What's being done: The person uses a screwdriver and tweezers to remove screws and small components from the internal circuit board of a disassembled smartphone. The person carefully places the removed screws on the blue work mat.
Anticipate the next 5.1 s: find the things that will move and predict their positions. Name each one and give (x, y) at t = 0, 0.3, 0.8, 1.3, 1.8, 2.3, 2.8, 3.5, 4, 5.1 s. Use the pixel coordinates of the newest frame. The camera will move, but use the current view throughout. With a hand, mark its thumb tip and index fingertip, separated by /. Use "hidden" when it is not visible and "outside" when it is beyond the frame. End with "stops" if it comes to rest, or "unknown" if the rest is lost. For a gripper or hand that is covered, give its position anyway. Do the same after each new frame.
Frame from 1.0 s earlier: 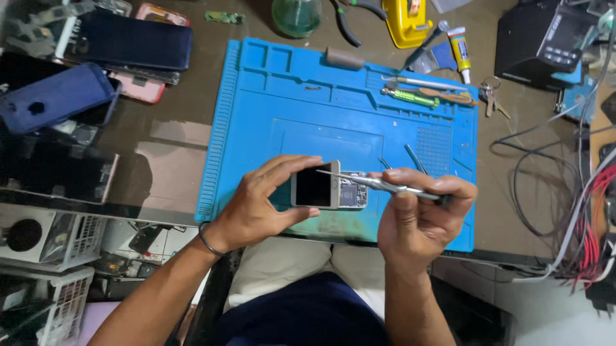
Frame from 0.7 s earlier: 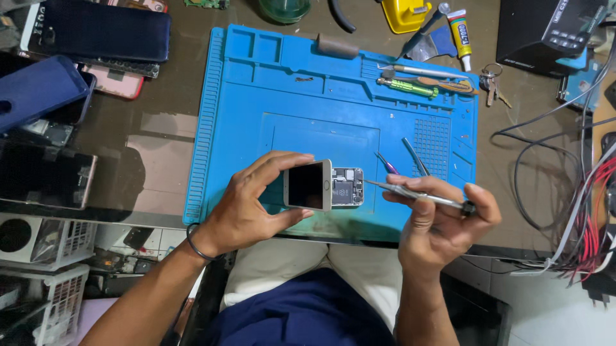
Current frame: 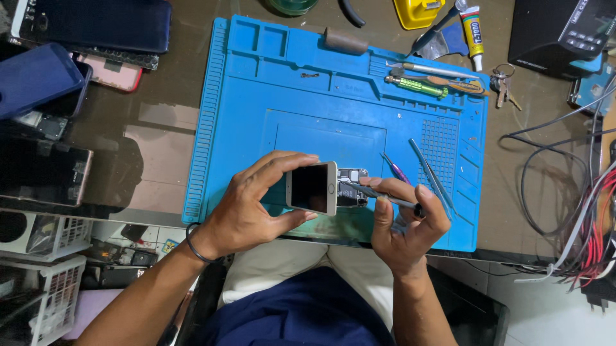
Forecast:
silver precision screwdriver: (382, 195) (381, 195) (376, 196) (352, 170) (354, 172) (347, 175) (351, 171) (358, 174) (363, 172) (447, 163)
right hand: (383, 202)/(418, 192) (381, 201)/(414, 191) (376, 202)/(401, 192) (348, 183)/(349, 158) (343, 182)/(362, 168) (340, 187)/(354, 167) (338, 177)/(361, 165) (345, 184)/(343, 148) (350, 183)/(351, 138) (440, 167)/(451, 163)

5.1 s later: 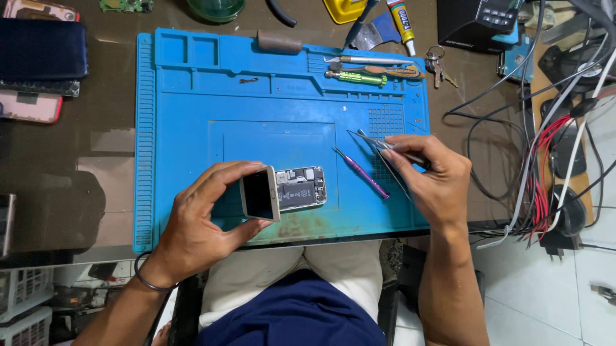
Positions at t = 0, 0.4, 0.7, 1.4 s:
silver precision screwdriver: (390, 148) (380, 154) (394, 130) hidden
right hand: (385, 153)/(393, 148) (373, 155)/(379, 154) (395, 138)/(387, 119) (390, 152)/(369, 114)

